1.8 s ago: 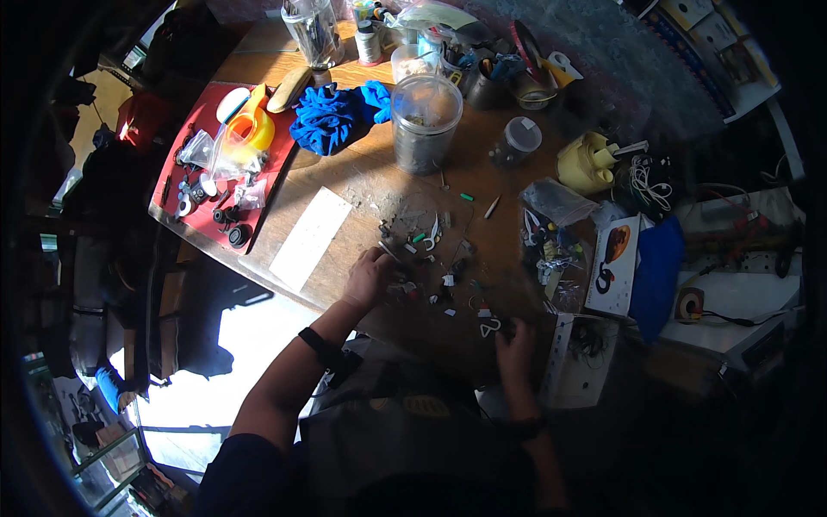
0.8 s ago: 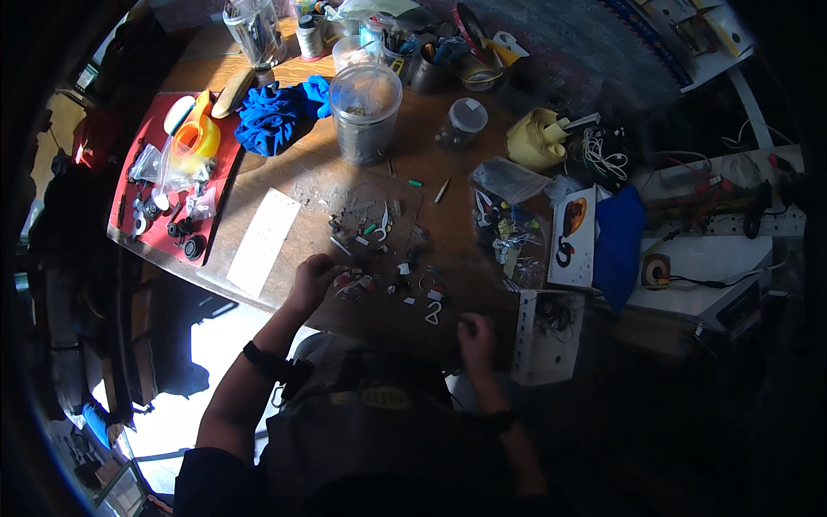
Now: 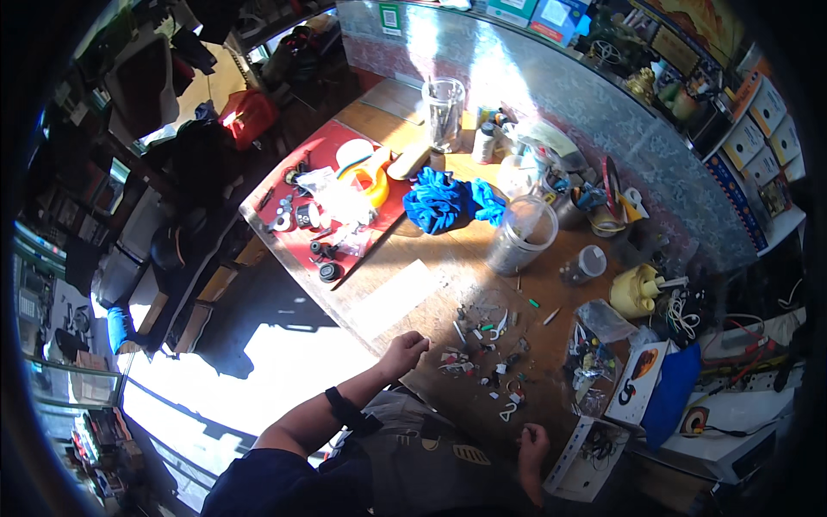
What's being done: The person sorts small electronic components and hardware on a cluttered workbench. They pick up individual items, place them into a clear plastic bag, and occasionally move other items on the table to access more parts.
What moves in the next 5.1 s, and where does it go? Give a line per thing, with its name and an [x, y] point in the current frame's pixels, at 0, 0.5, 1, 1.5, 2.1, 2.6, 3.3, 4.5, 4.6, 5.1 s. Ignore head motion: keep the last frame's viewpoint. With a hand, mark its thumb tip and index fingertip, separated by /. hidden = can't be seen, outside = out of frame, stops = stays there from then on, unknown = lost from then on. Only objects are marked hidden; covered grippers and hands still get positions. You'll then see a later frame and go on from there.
left hand: [428, 340]/[426, 351] [370, 303]/[372, 304] [325, 246]/[328, 249] [317, 258]/[321, 254] [345, 199]/[343, 203] [343, 191]/[341, 194] [366, 211]/[368, 210] [359, 201]/[367, 196] [356, 199]/[365, 197] [343, 200]/[351, 198]
right hand: [525, 430]/[525, 427] [527, 423]/[529, 419] [520, 423]/[522, 420] [512, 406]/[514, 404] [515, 420]/[517, 418] [512, 431]/[515, 430] [509, 392]/[511, 390] [515, 427]/[518, 426] [516, 431]/[519, 429] [514, 439]/[517, 436]

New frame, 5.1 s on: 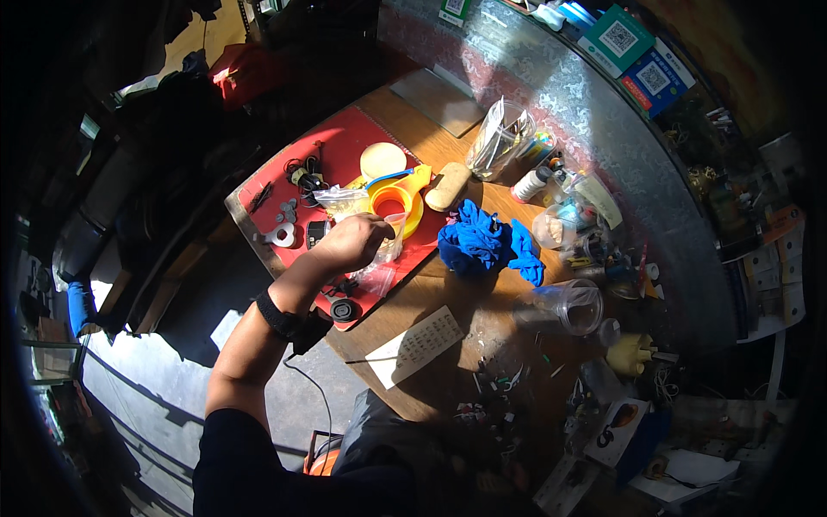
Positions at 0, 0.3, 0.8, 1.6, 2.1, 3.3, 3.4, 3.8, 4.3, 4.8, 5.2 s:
clear plastic bag of dark flat parts: [602, 380] [602, 380] [602, 380] [602, 380] [602, 380] [614, 377] [630, 382] [607, 413] [581, 429] [577, 438] [568, 420]
left hand: [379, 237]/[388, 234] [365, 223]/[373, 217] [408, 344]/[417, 336] [481, 434]/[486, 431] [473, 439]/[478, 434] [472, 431]/[475, 427] [473, 427]/[480, 424] [560, 427]/[558, 430] [552, 432]/[565, 418] [544, 443]/[562, 437] [544, 429]/[550, 416]
right hand: [502, 466]/[503, 463] [494, 468]/[497, 465] [506, 476]/[509, 472] [548, 487]/[551, 483] [564, 430]/[574, 421] [636, 375]/[633, 375] [652, 382]/[652, 386] [648, 411]/[639, 421] [608, 436]/[607, 439] [604, 444]/[600, 443] [593, 427]/[586, 419]

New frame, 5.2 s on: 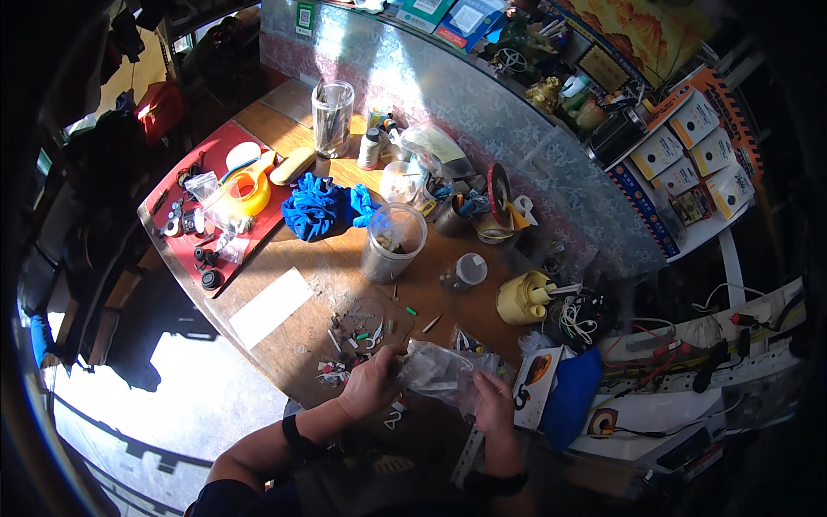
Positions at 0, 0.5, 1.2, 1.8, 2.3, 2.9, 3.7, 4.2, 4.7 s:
clear plastic bag of dark flat parts: [439, 371] [490, 334] [483, 307] stops
left hand: [402, 379]/[404, 361] [356, 381]/[360, 368] [345, 381]/[353, 379] [347, 386]/[355, 383] [346, 389]/[355, 385] [344, 385]/[352, 383] [333, 381]/[337, 394] [366, 385]/[371, 380] [310, 358]/[310, 356]
right hand: [477, 378]/[467, 370] [509, 333]/[502, 326] [452, 414]/[451, 407] [472, 385]/[489, 368] [455, 395]/[461, 379] [458, 394]/[463, 377] [443, 401]/[442, 395] [369, 390]/[362, 388] [324, 362]/[324, 361]

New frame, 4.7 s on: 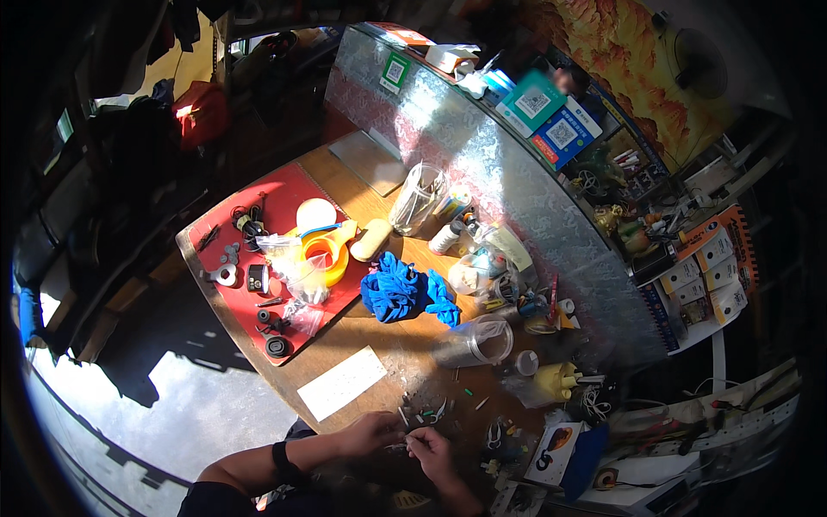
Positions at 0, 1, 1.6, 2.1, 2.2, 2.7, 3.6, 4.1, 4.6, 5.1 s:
crumpled blue cloth: [392, 288] [392, 281] [398, 335] [421, 286] [420, 281] [401, 288] stops
left hand: [400, 439]/[397, 435] [395, 334]/[401, 301] [386, 339]/[393, 318] [411, 294]/[419, 270] [409, 293]/[422, 266] [396, 416]/[399, 414] [269, 342]/[267, 339] [257, 313]/[253, 314] [213, 242]/[209, 240] [213, 242]/[213, 235]
right hand: [408, 440]/[407, 439] [427, 427]/[426, 427] [428, 429]/[428, 430] [435, 430]/[434, 431] [435, 428]/[433, 430] [405, 417]/[405, 417] [418, 436]/[416, 439] [419, 444]/[418, 445] [420, 446]/[418, 447] [423, 451]/[423, 454]

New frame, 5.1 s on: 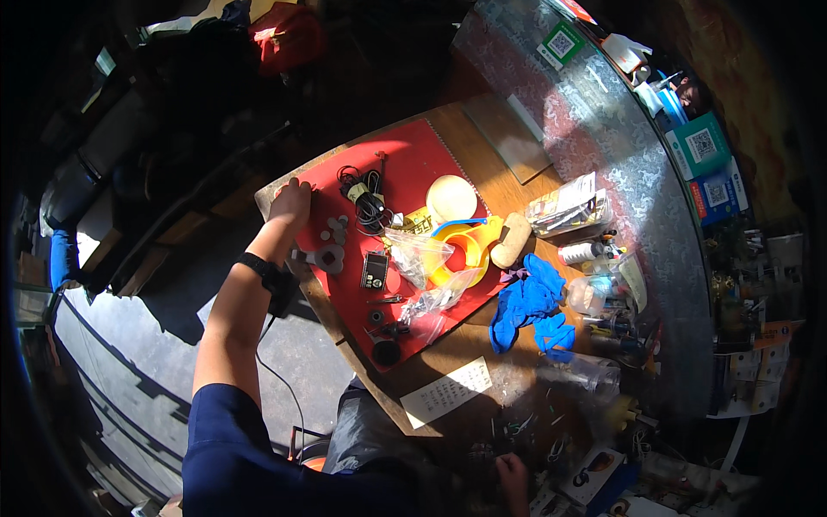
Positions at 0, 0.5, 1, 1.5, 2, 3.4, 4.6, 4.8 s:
bunch of thin dark metal bits: [308, 189] [306, 196] [304, 204] [330, 223] [365, 232] [379, 227] [365, 380] [370, 382]
left hand: [305, 203]/[304, 194] [310, 195]/[309, 196] [299, 196]/[308, 194] [310, 188]/[337, 203] [374, 218]/[371, 234] [387, 236]/[383, 247] [371, 363]/[372, 372] [376, 359]/[381, 368]
right hand: [499, 460]/[498, 462] [491, 463]/[491, 464] [488, 454]/[489, 454] [487, 453]/[488, 451] [482, 455]/[481, 452] [477, 459]/[478, 458] [441, 346]/[446, 345] [450, 333]/[453, 331]

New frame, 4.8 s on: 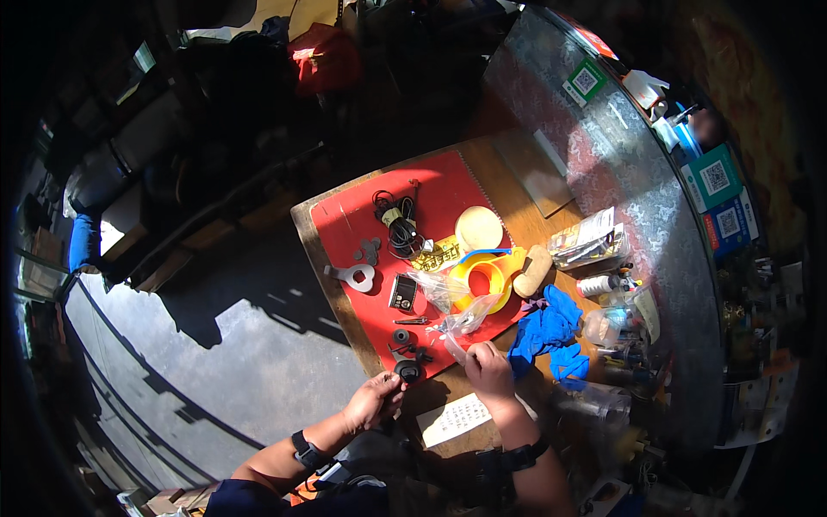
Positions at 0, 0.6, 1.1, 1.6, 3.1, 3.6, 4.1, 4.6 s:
bunch of thin dark metal bits: [390, 397] [435, 418] [461, 441] [419, 374] [395, 317] stops
left hand: [397, 376]/[401, 385] [441, 391]/[450, 405] [465, 421]/[467, 429] [422, 374]/[417, 380] [406, 365]/[413, 352] [450, 437]/[457, 414] [483, 457]/[484, 449] [482, 454]/[482, 445]
right hand: [470, 356]/[473, 354] [421, 435]/[447, 390] [441, 443]/[469, 412] [486, 467]/[493, 457] outside/[477, 515] outside outside outside

